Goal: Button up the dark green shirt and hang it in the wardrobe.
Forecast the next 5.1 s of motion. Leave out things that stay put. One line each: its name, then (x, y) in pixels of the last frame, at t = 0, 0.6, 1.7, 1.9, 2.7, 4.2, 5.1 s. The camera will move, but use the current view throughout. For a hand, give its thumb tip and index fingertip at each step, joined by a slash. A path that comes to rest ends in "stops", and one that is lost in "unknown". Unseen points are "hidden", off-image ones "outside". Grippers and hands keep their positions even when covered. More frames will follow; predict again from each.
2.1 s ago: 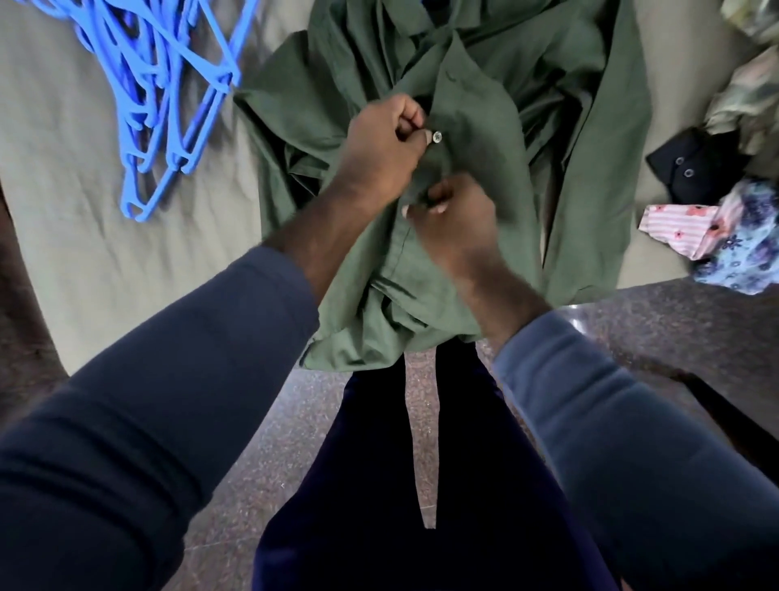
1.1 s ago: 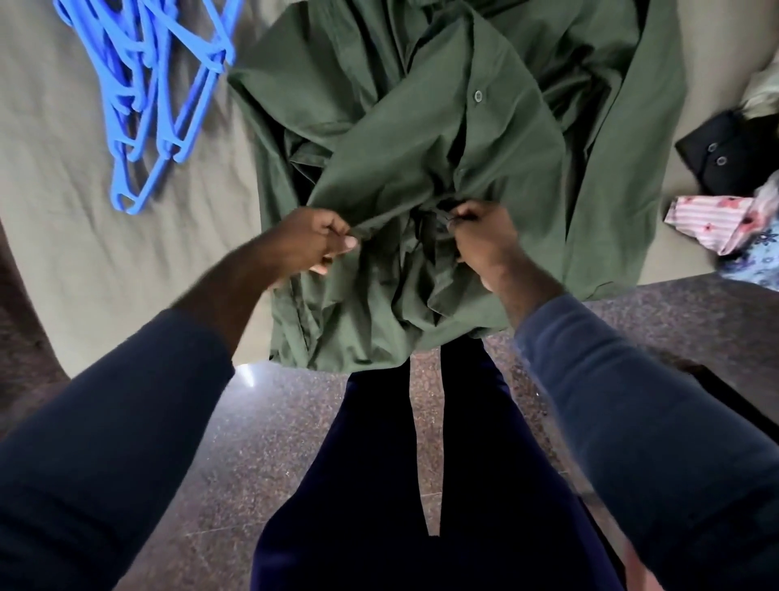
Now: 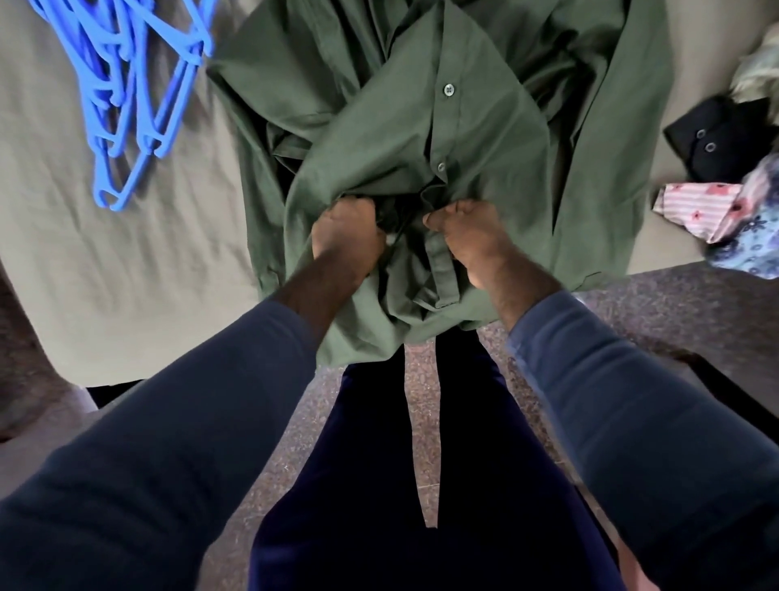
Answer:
dark green shirt: (428, 136) (431, 146) (433, 153) (433, 150) (430, 134) (450, 179) hidden
left hand: (374, 227)/(365, 216) (418, 248)/(413, 236) (415, 253)/(421, 247) (426, 236)/(427, 241) (396, 160)/(396, 155) outside unknown
right hand: (417, 219)/(431, 225) (431, 247)/(440, 254) (429, 254)/(432, 257) (431, 246)/(436, 249) (453, 119)/(448, 136) outside unknown

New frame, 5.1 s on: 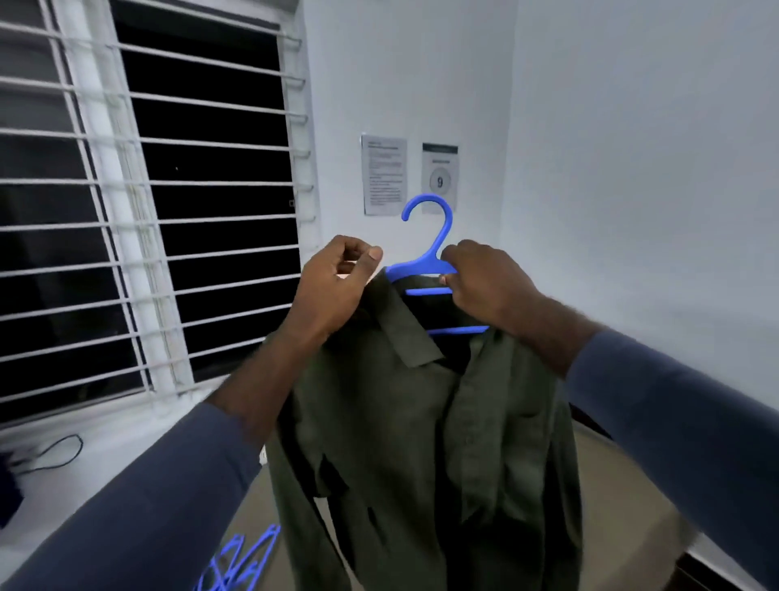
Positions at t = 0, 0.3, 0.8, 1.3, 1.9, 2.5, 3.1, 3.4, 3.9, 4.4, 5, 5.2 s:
dark green shirt: (426, 457) (400, 448) (367, 442) (394, 431) (386, 411) (400, 424) (373, 429) (357, 431) (343, 431) (376, 522) outside hidden
blue plastic hanger: (426, 266) (371, 257) (366, 255) (381, 231) (404, 202) (398, 207) (376, 208) (366, 219) (366, 214) (442, 330) hidden hidden
left hand: (377, 249)/(372, 256) (374, 272)/(357, 283) (371, 271)/(364, 282) (386, 246)/(371, 256) (307, 181)/(303, 200) (323, 195)/(319, 203) (342, 202)/(328, 224) (321, 210)/(304, 241) (311, 208)/(314, 219) (392, 359)/(387, 368) outside unknown
right hand: (446, 273)/(452, 271) (390, 259)/(395, 259) (407, 262)/(421, 279) (391, 246)/(409, 249) (419, 213)/(437, 221) (417, 216)/(430, 224) (393, 214)/(401, 217) (382, 224)/(386, 219) (390, 221)/(402, 226) (483, 353)/(477, 330) unknown

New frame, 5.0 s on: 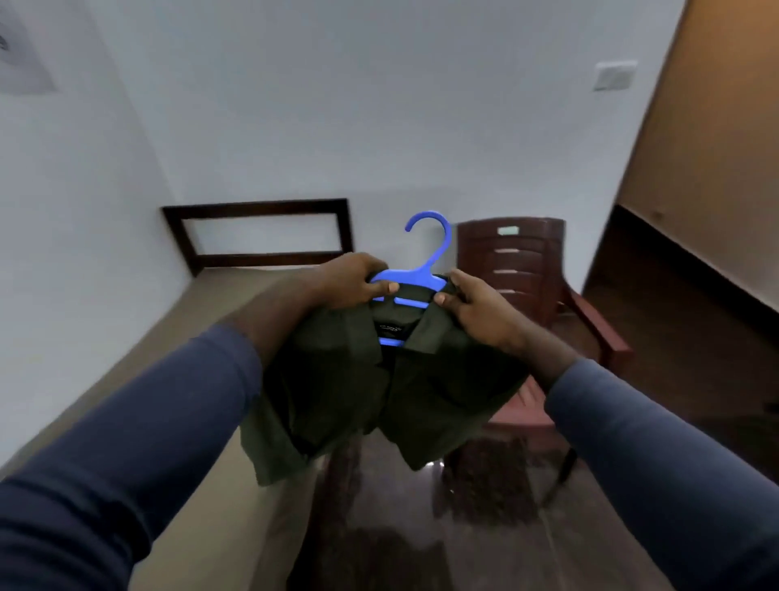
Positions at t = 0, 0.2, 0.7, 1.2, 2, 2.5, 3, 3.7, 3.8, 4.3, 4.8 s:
dark green shirt: (383, 384) (524, 455) outside outside hidden hidden hidden hidden hidden hidden hidden
blue plastic hanger: (417, 277) (578, 349) outside outside hidden hidden hidden hidden hidden hidden hidden
left hand: (397, 288)/(378, 295) (538, 349)/(517, 350) outside outside unknown
right hand: (435, 296)/(436, 297) (579, 372)/(596, 378) outside outside unknown

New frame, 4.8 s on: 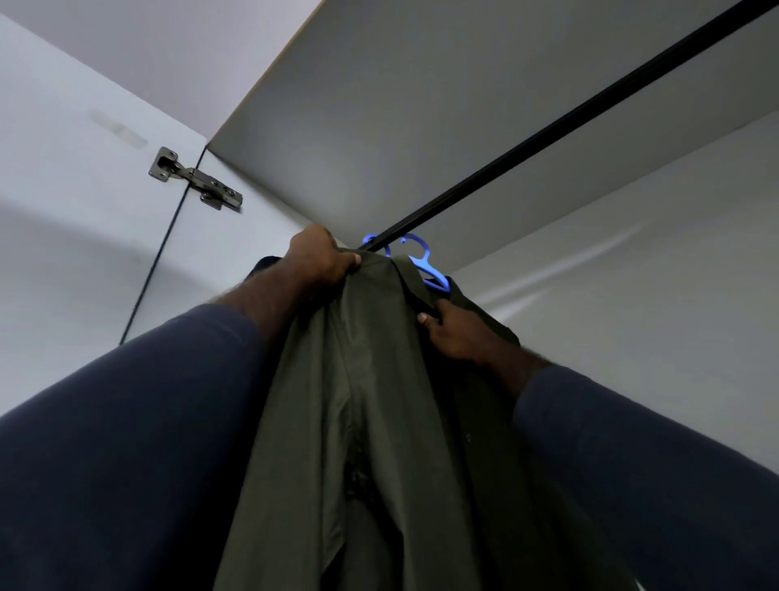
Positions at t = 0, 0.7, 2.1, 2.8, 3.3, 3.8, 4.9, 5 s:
dark green shirt: (408, 445) (404, 431) outside outside outside outside (458, 567) (440, 563)
left hand: (359, 257)/(336, 263) (359, 245)/(333, 251) (173, 385)/(133, 421) outside/(329, 486) (261, 365)/(266, 398) (385, 478)/(355, 451) outside outside
right hand: (422, 313)/(431, 314) (420, 305)/(426, 299) (266, 332)/(273, 440) (493, 350)/(477, 357) (521, 341)/(529, 364) (506, 335)/(488, 367) outside outside

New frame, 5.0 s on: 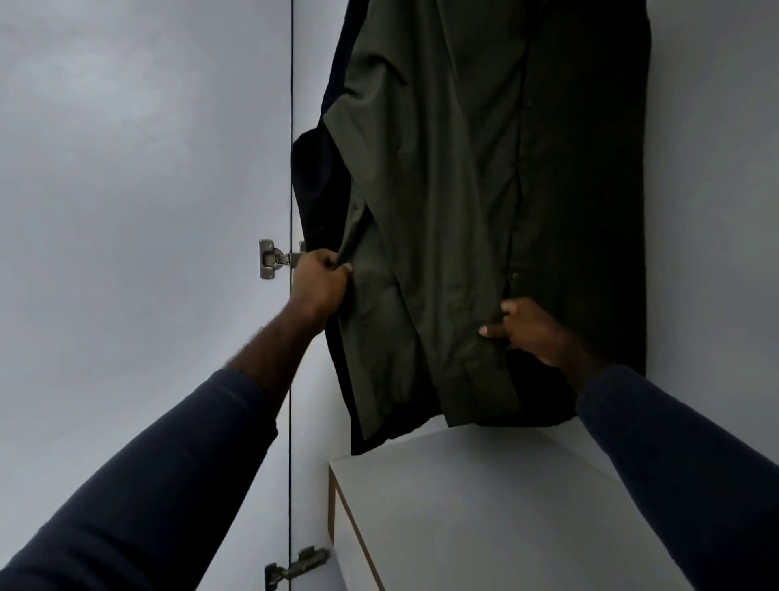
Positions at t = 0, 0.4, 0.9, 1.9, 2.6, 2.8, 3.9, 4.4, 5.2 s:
dark green shirt: (487, 183) (491, 180) (479, 182) (477, 163) (490, 155) (490, 150) (461, 191) (466, 230) (473, 236)
left hand: (347, 267)/(349, 269) (465, 257)/(467, 234) (572, 233)/(581, 217) (584, 202)/(586, 181) (555, 215)/(560, 195) (587, 176)/(587, 161) (524, 310)/(549, 313) unknown
right hand: (481, 334)/(477, 320) (486, 347)/(496, 337) (610, 209)/(615, 215) (584, 175)/(609, 186) (755, 99)/(759, 96) (728, 105)/(739, 97) (522, 324)/(534, 290) (500, 357)/(507, 346) (497, 398)/(502, 395)

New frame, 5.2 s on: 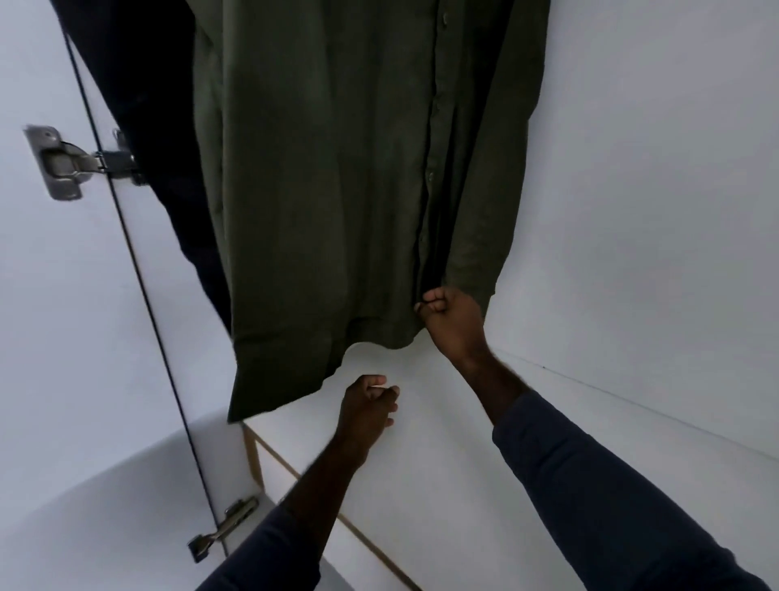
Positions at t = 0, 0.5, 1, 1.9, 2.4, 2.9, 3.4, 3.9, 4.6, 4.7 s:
dark green shirt: (377, 122) (407, 73) (358, 17) (385, 58) (377, 110) (386, 206) (389, 196) (365, 238) hidden hidden
left hand: (396, 387)/(388, 381) (283, 388)/(274, 370) (285, 341)/(290, 322) (334, 269)/(319, 255) (334, 367)/(305, 363) (343, 423)/(324, 418) (341, 403)/(317, 388) (296, 515)/(293, 496) outside unknown
right hand: (419, 307)/(423, 303) (332, 337)/(359, 309) (371, 329)/(357, 314) (417, 319)/(428, 315) (392, 358)/(396, 356) (401, 347)/(444, 332) (391, 371)/(404, 364) (299, 496)/(299, 494) outside unknown

